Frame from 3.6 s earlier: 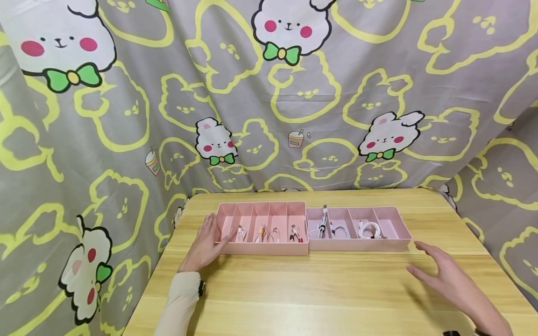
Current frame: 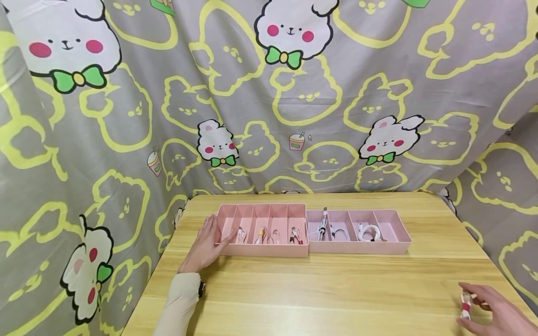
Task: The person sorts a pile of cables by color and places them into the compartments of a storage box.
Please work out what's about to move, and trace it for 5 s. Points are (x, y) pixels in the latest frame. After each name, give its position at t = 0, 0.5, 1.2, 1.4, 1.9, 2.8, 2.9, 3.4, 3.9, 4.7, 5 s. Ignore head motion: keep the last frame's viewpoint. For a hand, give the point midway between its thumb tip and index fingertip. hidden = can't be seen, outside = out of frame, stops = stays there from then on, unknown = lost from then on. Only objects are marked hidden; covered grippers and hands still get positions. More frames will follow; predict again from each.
coiled white cable with red tie: (466, 306) (459, 294) (450, 275) (448, 271) (441, 258) (431, 239) (429, 237) (419, 229) (408, 227) (403, 228) (401, 228)
right hand: (462, 303) (456, 295) (448, 276) (447, 271) (440, 259) (428, 240) (426, 238) (415, 230) (404, 227) (398, 227) (397, 226)

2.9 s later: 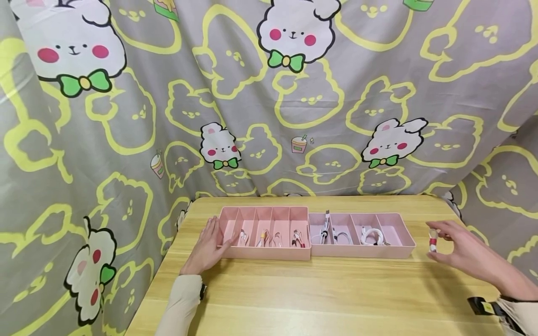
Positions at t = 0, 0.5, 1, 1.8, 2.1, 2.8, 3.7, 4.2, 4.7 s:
coiled white cable with red tie: (433, 241) (423, 233) (412, 230) (406, 231) (405, 231) (403, 232) (401, 232) (397, 241) (397, 241)
right hand: (429, 242) (418, 234) (408, 231) (401, 230) stops

